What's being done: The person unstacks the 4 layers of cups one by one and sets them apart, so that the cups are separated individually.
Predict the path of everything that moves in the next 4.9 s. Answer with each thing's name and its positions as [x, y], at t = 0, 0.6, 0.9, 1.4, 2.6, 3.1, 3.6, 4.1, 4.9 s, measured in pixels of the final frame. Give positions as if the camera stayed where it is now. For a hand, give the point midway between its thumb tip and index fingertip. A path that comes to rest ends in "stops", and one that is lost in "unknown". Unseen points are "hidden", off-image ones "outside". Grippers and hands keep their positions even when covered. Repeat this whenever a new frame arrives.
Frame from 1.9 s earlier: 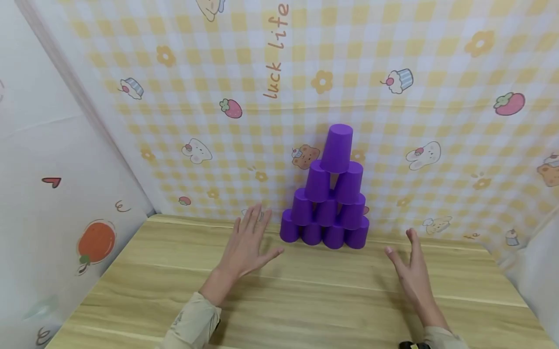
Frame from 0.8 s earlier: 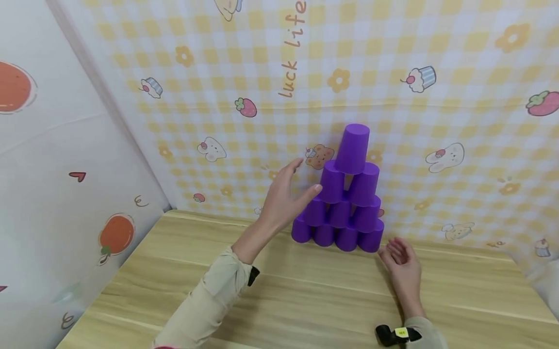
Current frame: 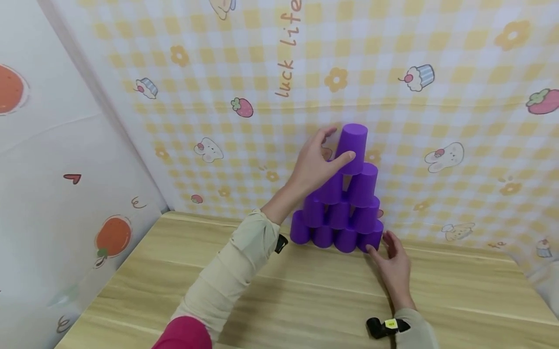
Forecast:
purple plastic cup: [351, 148] [351, 148] [349, 142] [337, 137] [266, 168] [260, 187] [260, 201] [261, 209] [261, 215]
left hand: [343, 138] [349, 139] [347, 135] [333, 130] [258, 163] [251, 183] [252, 198] [253, 208] [251, 215]

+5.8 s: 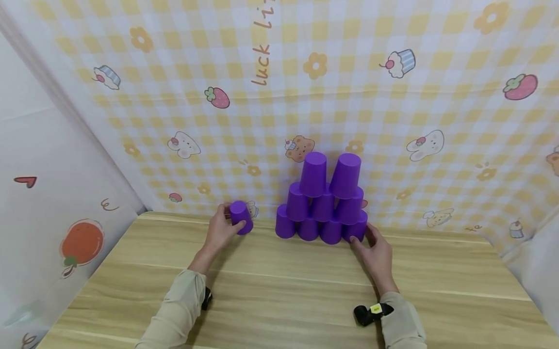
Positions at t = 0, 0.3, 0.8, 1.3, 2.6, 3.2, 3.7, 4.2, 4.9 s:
purple plastic cup: [314, 174] [314, 174] [314, 174] [314, 174] [314, 173] [313, 172] [309, 171] [304, 173] [282, 169]
left hand: [235, 215] [235, 206] [258, 185] [284, 173] [315, 163] [314, 164] [311, 162] [305, 164] [280, 161]

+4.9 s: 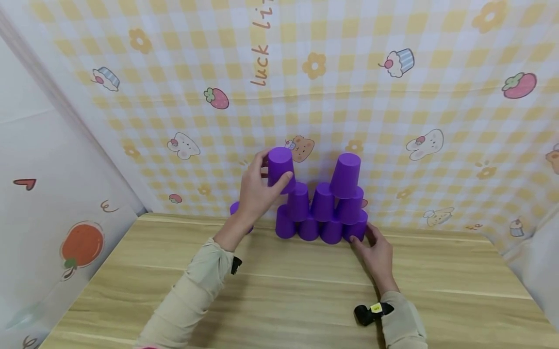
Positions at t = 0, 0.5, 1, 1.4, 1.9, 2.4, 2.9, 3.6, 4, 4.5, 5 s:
purple plastic cup: [281, 170] [273, 172] [251, 178] [237, 182] [215, 185] [207, 194] [210, 202] [216, 209] [217, 210] [215, 215] [214, 216]
left hand: [280, 161] [270, 164] [247, 170] [233, 174] [212, 179] [201, 188] [203, 196] [209, 204] [211, 206] [207, 210] [205, 212]

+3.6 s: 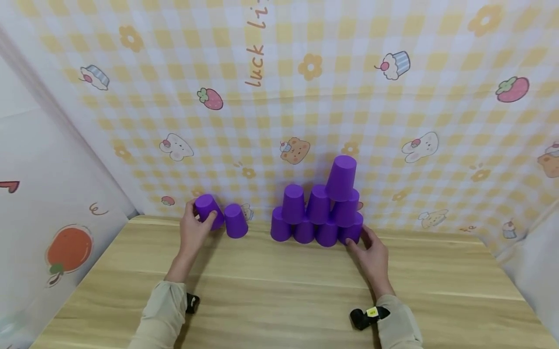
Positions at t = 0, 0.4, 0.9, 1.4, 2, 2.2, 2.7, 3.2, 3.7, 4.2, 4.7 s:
left hand: [203, 207] [205, 208] [201, 212] [199, 214] [205, 217] [206, 217] [206, 217] [202, 213] [191, 200] [192, 193] [235, 192]

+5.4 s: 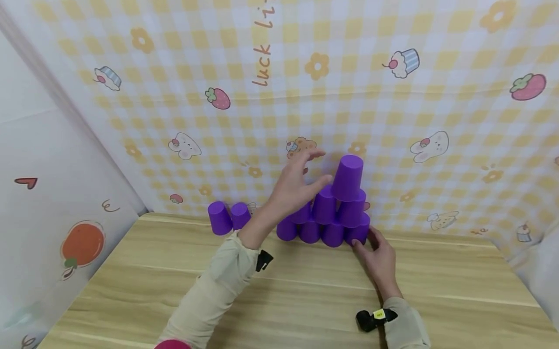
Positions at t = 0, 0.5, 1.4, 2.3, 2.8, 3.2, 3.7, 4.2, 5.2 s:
purple plastic cup: [348, 177] [348, 177] [347, 174] [332, 170] [320, 171] [312, 172] [301, 173] [284, 174] [249, 180]
left hand: [326, 165] [345, 167] [346, 162] [331, 158] [318, 159] [311, 161] [298, 162] [280, 162] [240, 170]

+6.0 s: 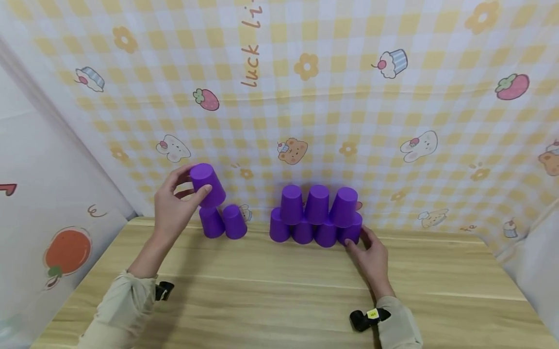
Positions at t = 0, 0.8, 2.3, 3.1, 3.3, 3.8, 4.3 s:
purple plastic cup: [208, 185] [178, 192] [191, 217] stops
left hand: [197, 176] [166, 183] [182, 211] [180, 208] [179, 201] [205, 190] [276, 197]

